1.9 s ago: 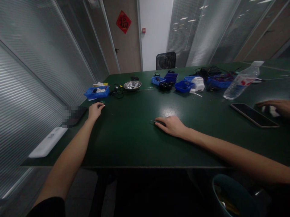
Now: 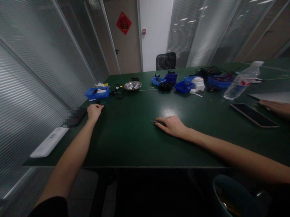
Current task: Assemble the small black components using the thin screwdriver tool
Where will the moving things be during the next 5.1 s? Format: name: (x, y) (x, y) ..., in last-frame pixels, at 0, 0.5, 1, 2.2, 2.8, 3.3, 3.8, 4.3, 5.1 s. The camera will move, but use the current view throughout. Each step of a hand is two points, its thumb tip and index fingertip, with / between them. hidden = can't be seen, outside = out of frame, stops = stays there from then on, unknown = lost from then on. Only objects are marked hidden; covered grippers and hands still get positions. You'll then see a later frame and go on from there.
thin screwdriver with black handle: (159, 122) (159, 122) (159, 122) (159, 122) (160, 127) (160, 128) (159, 129) (159, 128) (161, 121)
small black plastic component: hidden (101, 107) (101, 107) (108, 107) (144, 125) stops
left hand: (103, 107)/(102, 107) (102, 108)/(103, 109) (102, 108)/(104, 109) (111, 108)/(111, 108) (147, 128)/(149, 121) (148, 130)/(150, 128) stops
right hand: (157, 124)/(155, 121) (157, 124)/(155, 120) (157, 124)/(156, 121) (157, 124)/(156, 120) (158, 129)/(156, 127) (158, 131)/(155, 128) (157, 132)/(154, 128) (157, 130)/(154, 126) (158, 123)/(157, 120)

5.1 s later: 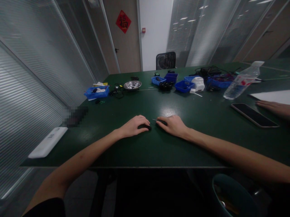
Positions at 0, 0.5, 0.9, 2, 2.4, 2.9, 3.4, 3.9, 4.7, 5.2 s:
thin screwdriver with black handle: (161, 121) (161, 121) (161, 122) (161, 122) (161, 122) (161, 121) (161, 121) (161, 121) (159, 126) (159, 127)
small black plastic component: (145, 127) (119, 109) (100, 108) (95, 108) (95, 108) (95, 107) (95, 107) (95, 108) (142, 124) (143, 126)
left hand: (148, 131)/(151, 128) (121, 111)/(122, 109) (101, 109)/(100, 107) (96, 109)/(97, 108) (97, 108)/(97, 107) (97, 108)/(98, 106) (96, 108)/(98, 105) (97, 109)/(96, 108) (145, 127)/(147, 125) (147, 131)/(149, 127)
right hand: (158, 123)/(157, 120) (158, 123)/(157, 120) (158, 123)/(157, 120) (158, 123)/(157, 120) (158, 123)/(157, 120) (158, 123)/(157, 120) (158, 123)/(157, 120) (158, 123)/(157, 120) (157, 128)/(154, 125) (157, 131)/(154, 128)

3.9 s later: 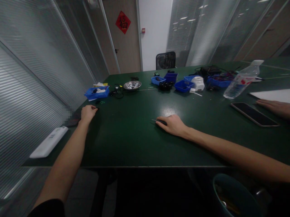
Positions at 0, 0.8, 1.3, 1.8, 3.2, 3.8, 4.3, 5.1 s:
thin screwdriver with black handle: (161, 121) (159, 126) (159, 127) (159, 127) (160, 128) (160, 125) (164, 115) (163, 117)
small black plastic component: (95, 108) (142, 124) (143, 126) (142, 126) (143, 127) (144, 127) (146, 130) (148, 131)
tiny green circuit board: hidden hidden (148, 127) (148, 127) (149, 128) (151, 127) (156, 127) hidden
left hand: (97, 109)/(96, 109) (144, 127)/(147, 124) (147, 131)/(149, 127) (143, 128)/(148, 127) (146, 132)/(148, 128) (146, 132)/(148, 129) (147, 134)/(151, 132) (149, 135)/(156, 130)
right hand: (157, 123)/(157, 120) (157, 128)/(154, 124) (157, 131)/(154, 127) (157, 130)/(153, 127) (158, 131)/(154, 128) (158, 128)/(155, 124) (160, 115)/(159, 115) (159, 118)/(157, 117)

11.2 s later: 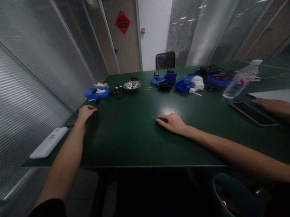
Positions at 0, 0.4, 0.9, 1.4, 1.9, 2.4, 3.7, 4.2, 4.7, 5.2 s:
thin screwdriver with black handle: (161, 119) (161, 119) (161, 119) (161, 120) (161, 120) (161, 120) (161, 120) (159, 125) stops
small black plastic component: (92, 108) (92, 108) (92, 108) (94, 108) (94, 108) (98, 107) (143, 124) stops
left hand: (97, 109)/(94, 109) (97, 109)/(94, 109) (97, 108)/(95, 108) (97, 109)/(95, 107) (96, 110)/(95, 109) (99, 108)/(99, 108) (144, 127)/(146, 125) (145, 128)/(146, 123) (145, 127)/(147, 125) (146, 128)/(147, 125)
right hand: (158, 121)/(156, 119) (158, 121)/(156, 119) (158, 121)/(156, 119) (158, 121)/(156, 119) (158, 121)/(156, 119) (158, 121)/(156, 119) (157, 122)/(156, 120) (157, 128)/(154, 126) stops

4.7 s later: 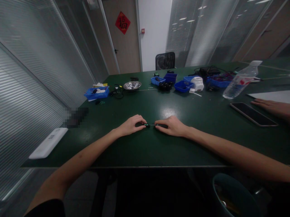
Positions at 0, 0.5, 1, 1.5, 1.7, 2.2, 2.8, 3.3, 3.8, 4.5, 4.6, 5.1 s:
thin screwdriver with black handle: (159, 125) (159, 126) (159, 126) (158, 126) (158, 126) (158, 127) (158, 128) (158, 127) (159, 123) (165, 114) (165, 115) (162, 119)
tiny green circuit board: (147, 125) (147, 125) (147, 126) (148, 125) (148, 126) (149, 126) (150, 127) (150, 126) (152, 125) (155, 123) stops
right hand: (157, 128)/(154, 126) (157, 129)/(154, 126) (157, 129)/(153, 126) (156, 129)/(153, 127) (156, 130)/(153, 127) (155, 130)/(152, 127) (154, 131)/(153, 127) (154, 129)/(154, 126) (156, 125)/(155, 122) (160, 115)/(160, 115) (161, 116)/(161, 115) (159, 119)/(158, 117)

